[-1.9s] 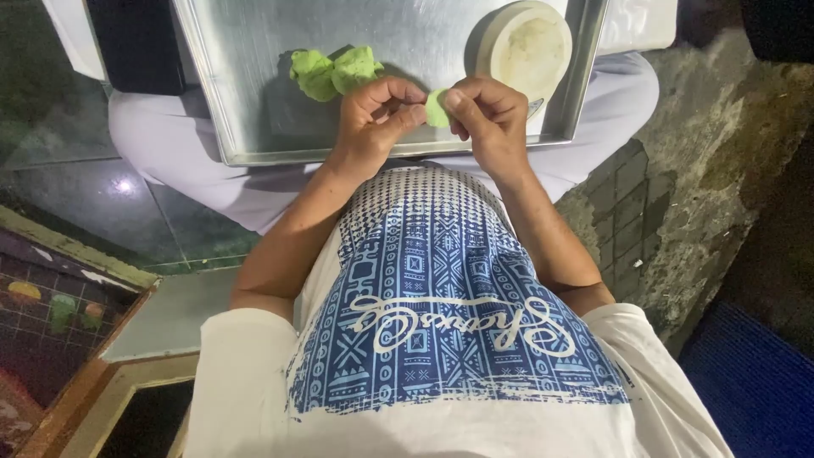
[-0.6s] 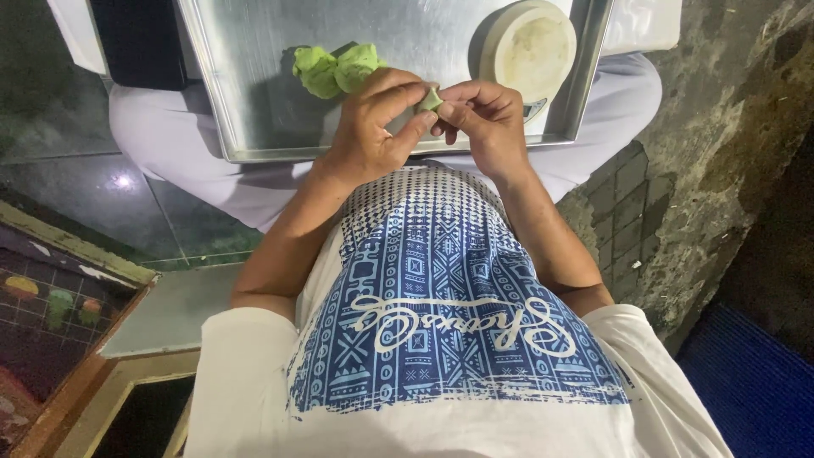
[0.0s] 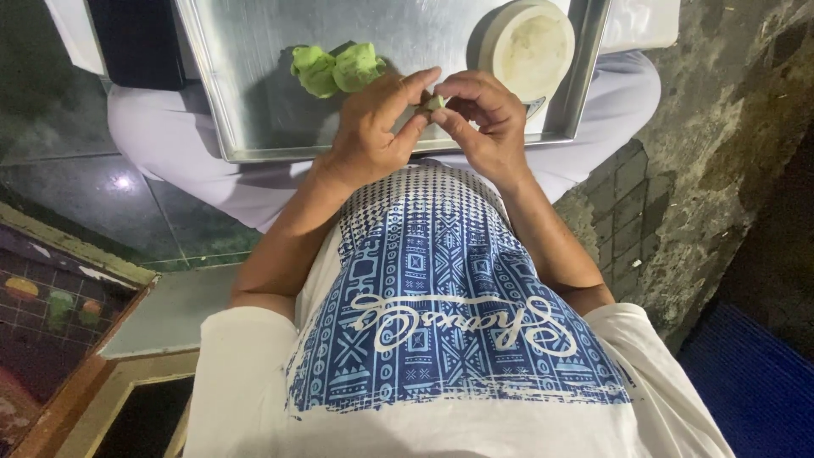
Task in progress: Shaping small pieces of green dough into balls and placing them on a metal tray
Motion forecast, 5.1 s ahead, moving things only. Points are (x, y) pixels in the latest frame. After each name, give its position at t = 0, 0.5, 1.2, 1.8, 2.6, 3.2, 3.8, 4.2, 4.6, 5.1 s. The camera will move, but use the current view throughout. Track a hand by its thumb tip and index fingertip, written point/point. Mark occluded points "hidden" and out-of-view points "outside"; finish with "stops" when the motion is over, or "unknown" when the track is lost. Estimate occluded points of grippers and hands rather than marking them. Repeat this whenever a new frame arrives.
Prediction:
left hand: (429, 109)/(433, 73) (423, 102)/(422, 97) (426, 114)/(426, 97) (435, 117)/(429, 103) (432, 113)/(433, 99) (436, 116)/(431, 102) (428, 108)/(433, 102) (439, 122)/(434, 103) (434, 122)/(433, 101) (433, 117)/(432, 106)
right hand: (435, 112)/(438, 91) (446, 114)/(448, 89) (437, 130)/(437, 116) (447, 111)/(443, 107) (448, 114)/(447, 98) (445, 116)/(446, 96) (443, 120)/(441, 99) (439, 125)/(445, 101) (442, 125)/(447, 106) (437, 127)/(449, 111)

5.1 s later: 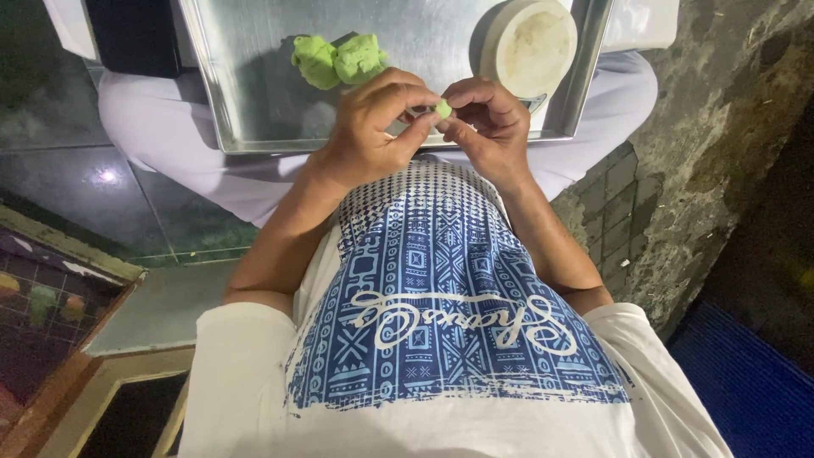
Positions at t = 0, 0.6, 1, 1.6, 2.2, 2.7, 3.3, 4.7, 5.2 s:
right hand: (441, 121)/(453, 105) (444, 124)/(450, 107) (446, 123)/(446, 98) (442, 128)/(448, 101) (440, 122)/(445, 102) (437, 126)/(442, 109) stops

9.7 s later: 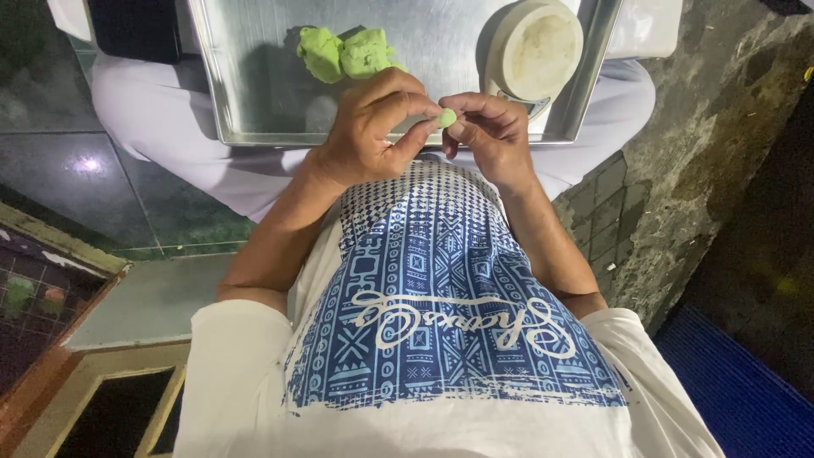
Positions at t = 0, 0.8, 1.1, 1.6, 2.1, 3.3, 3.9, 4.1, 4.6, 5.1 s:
small green dough piece: (446, 118) (412, 121) hidden hidden hidden hidden hidden hidden hidden hidden
left hand: (438, 118)/(436, 109) (403, 50)/outside (459, 142)/outside (441, 207)/(536, 23) (418, 103)/outside (393, 236)/(385, 74) (331, 56)/outside outside outside outside
right hand: (450, 123)/(444, 104) (419, 129)/(408, 109) (484, 127)/outside (521, 233)/(626, 59) (521, 343)/(605, 226) (391, 239)/(374, 89) (380, 238)/(354, 87) (383, 216)/(356, 68) (416, 208)/(418, 40) (380, 243)/(350, 83)

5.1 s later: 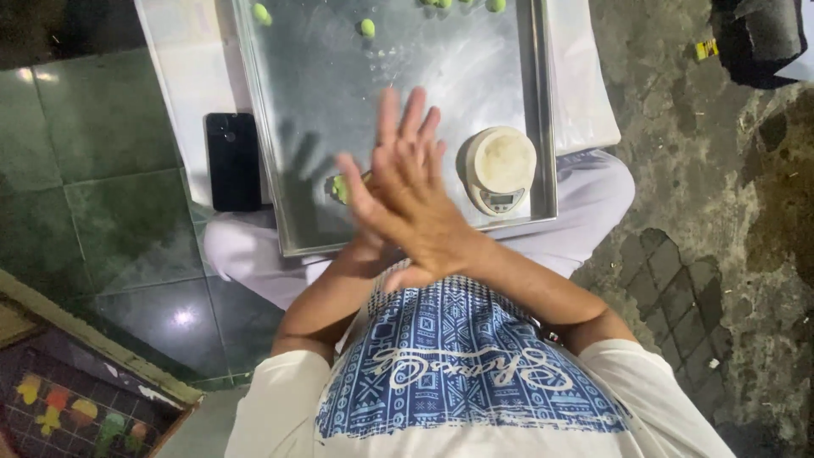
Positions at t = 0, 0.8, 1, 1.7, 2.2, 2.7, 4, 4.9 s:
large green dough lump: (370, 188) (370, 188) (370, 188) (370, 188) (370, 188) (370, 188) (370, 188) (383, 179)
left hand: (335, 155)/(384, 86) (355, 185)/(425, 135) (343, 185)/(403, 122) (366, 185)/(431, 139) (341, 162)/(395, 109) (345, 164)/(393, 106) (342, 191)/(332, 169) (378, 188)/(384, 166)
right hand: (377, 292)/(343, 194) (400, 271)/(387, 169) (381, 301)/(357, 210) (401, 270)/(387, 171) (381, 300)/(352, 206) (374, 287)/(345, 206) (401, 212)/(393, 183) (405, 191)/(401, 186)

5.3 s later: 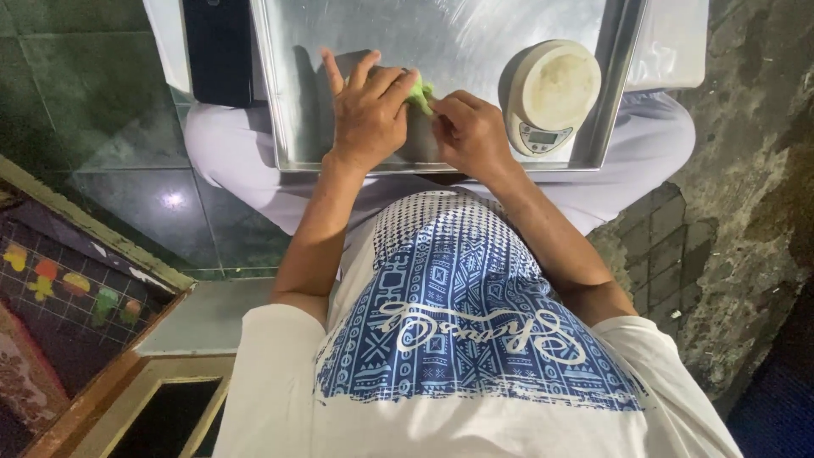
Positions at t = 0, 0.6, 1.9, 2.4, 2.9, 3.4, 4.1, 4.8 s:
large green dough lump: (415, 90) (375, 56) (361, 61) stops
small green dough piece: (429, 106) (484, 130) (491, 110) (486, 114) (488, 124) (489, 120) (484, 127) (496, 125)
left hand: (401, 91)/(416, 76) (362, 70)/(365, 44) (483, 118)/(487, 103) (474, 122)/(473, 102) (483, 120)/(483, 108) (476, 116)/(472, 101) (476, 128)/(484, 114) (489, 139)/(487, 118)
right hand: (440, 116)/(429, 106) (487, 132)/(485, 128) (490, 120)/(483, 102) (490, 120)/(499, 92) (484, 132)/(487, 110) (490, 133)/(492, 109) (490, 133)/(494, 108) (507, 124)/(507, 115)

